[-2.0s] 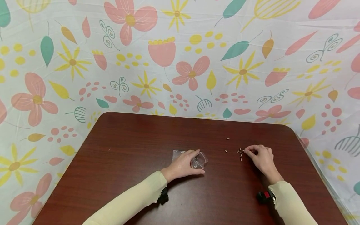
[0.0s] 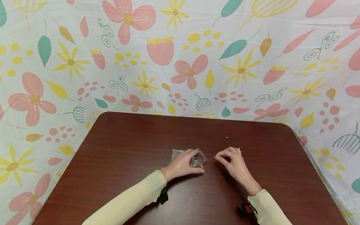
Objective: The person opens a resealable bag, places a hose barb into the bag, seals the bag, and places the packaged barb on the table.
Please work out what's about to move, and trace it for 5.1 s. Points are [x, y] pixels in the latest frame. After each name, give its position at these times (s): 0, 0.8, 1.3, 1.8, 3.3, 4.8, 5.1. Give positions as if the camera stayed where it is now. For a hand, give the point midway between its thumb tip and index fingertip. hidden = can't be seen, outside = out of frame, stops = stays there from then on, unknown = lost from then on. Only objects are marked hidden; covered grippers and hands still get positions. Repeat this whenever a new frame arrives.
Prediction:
small metal hose barb: [214, 157] [204, 158] hidden hidden hidden hidden hidden
right hand: [222, 158] [211, 158] [210, 159] [221, 158] [248, 151] stops

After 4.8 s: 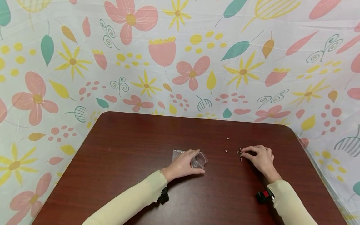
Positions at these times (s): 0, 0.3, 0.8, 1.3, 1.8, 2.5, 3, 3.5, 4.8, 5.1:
small metal hose barb: [241, 153] [241, 152] [241, 154] [242, 156] [239, 159] [233, 163] [225, 164] [217, 164] [205, 160] hidden
right hand: [248, 153] [248, 153] [249, 154] [250, 157] [247, 160] [241, 164] [233, 165] [224, 165] [212, 161] [213, 161]

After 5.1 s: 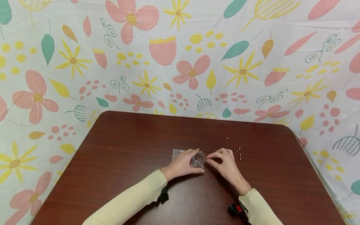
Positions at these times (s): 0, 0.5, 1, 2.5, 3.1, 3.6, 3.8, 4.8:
right hand: [213, 160] [220, 160] [233, 158] [247, 147] [245, 148] [245, 149] [246, 149] [249, 153]

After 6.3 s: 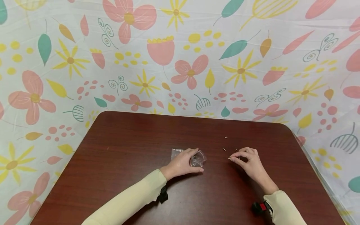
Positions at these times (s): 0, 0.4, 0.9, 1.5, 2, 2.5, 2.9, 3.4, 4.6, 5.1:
small metal hose barb: [229, 159] [223, 160] [216, 161] [205, 160] [203, 158] hidden hidden hidden hidden hidden
right hand: [237, 159] [230, 160] [223, 160] [213, 159] [210, 159] [212, 159] [219, 160] [229, 161] [245, 157] [245, 158]

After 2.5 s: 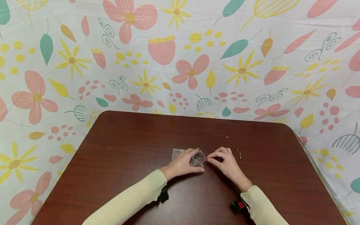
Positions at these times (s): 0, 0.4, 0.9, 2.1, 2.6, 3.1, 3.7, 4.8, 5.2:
small metal hose barb: [240, 157] [240, 157] [240, 157] [240, 157] [240, 158] [240, 158] [240, 157] [231, 161] [227, 161]
right hand: [213, 159] [220, 160] [230, 161] [246, 157] [246, 158] [246, 158] [246, 159] [239, 161] [234, 161]

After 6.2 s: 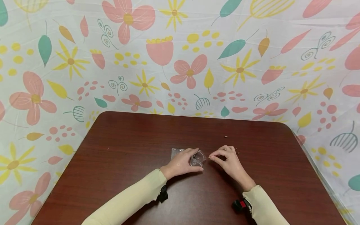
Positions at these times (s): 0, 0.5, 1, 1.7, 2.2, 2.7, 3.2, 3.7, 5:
right hand: [216, 158] [211, 158] [212, 158] [225, 157] [235, 155] [241, 153] [245, 153] stops

